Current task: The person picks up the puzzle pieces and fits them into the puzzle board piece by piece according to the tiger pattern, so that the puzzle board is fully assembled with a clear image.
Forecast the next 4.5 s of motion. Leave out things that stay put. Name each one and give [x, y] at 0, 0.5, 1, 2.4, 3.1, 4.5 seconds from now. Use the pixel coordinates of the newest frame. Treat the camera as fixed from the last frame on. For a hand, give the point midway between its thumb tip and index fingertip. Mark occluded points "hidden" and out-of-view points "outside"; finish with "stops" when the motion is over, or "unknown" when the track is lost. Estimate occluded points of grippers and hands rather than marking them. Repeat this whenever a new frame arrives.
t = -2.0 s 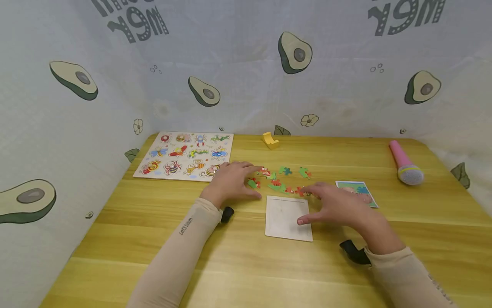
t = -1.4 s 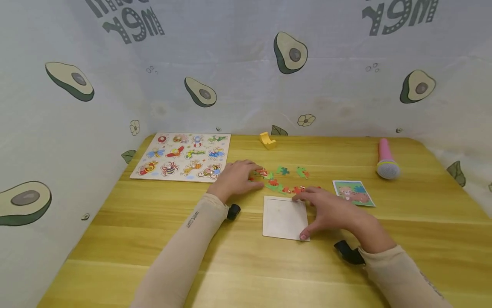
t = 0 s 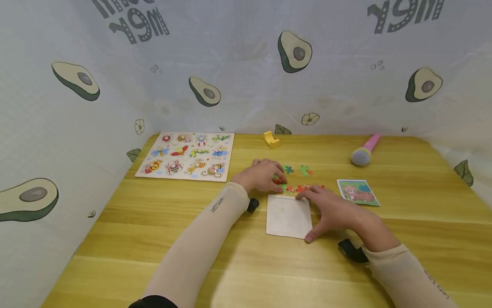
green and orange corner puzzle piece: [288, 187] [279, 180] [273, 189] [276, 205] stops
left hand: [295, 189] [285, 181] [280, 188] [285, 202] [287, 208] [286, 206]

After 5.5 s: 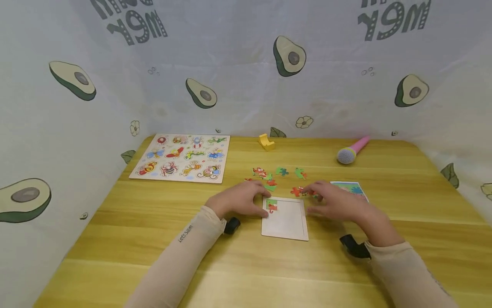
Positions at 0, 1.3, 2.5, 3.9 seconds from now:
light green edge puzzle piece: [300, 172] [299, 171] [308, 175] [300, 186]
right hand: [314, 203] [305, 173] [319, 172] [313, 189]

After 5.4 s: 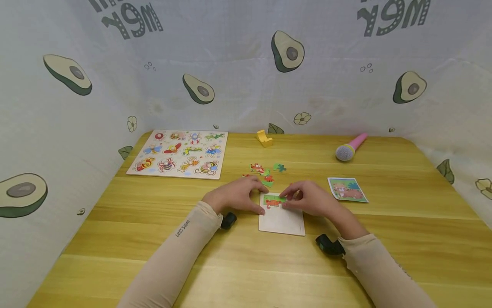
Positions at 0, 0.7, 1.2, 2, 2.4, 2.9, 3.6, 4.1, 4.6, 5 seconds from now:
tiger face puzzle piece: [256, 168] [256, 168] [256, 168] [256, 168] [256, 168] [256, 168] [257, 168] [256, 167] [262, 173] [266, 181]
left hand: [276, 204] [276, 205] [276, 205] [276, 205] [274, 200] [261, 169] [263, 169] [261, 169] [267, 175] [270, 185]
right hand: [291, 203] [290, 206] [297, 205] [303, 216] stops

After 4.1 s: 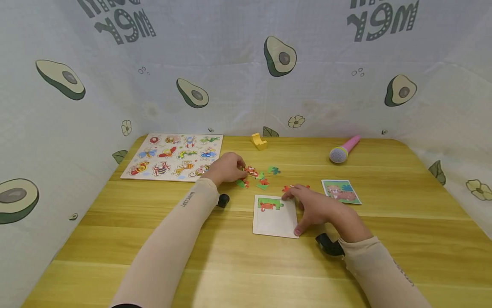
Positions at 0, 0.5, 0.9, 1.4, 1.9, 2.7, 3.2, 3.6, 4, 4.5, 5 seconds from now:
tiger face puzzle piece: [250, 170] [255, 176] [259, 184] [265, 209] [264, 212] stops
left hand: [256, 172] [261, 178] [263, 188] [268, 212] [269, 216] [275, 217] [274, 218] [274, 218] [273, 217] [272, 217] [269, 211]

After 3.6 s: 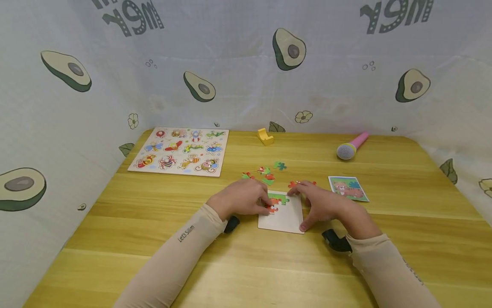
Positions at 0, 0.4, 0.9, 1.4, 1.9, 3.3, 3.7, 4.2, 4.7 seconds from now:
dark green and blue puzzle piece: [280, 166] [280, 166] [280, 166] [280, 166] [280, 166] [281, 166] [282, 160] [294, 171] [294, 199]
right hand: [302, 213] [304, 213] [303, 214] [302, 206] [296, 180] [289, 168] [291, 162] [301, 175] [302, 202]

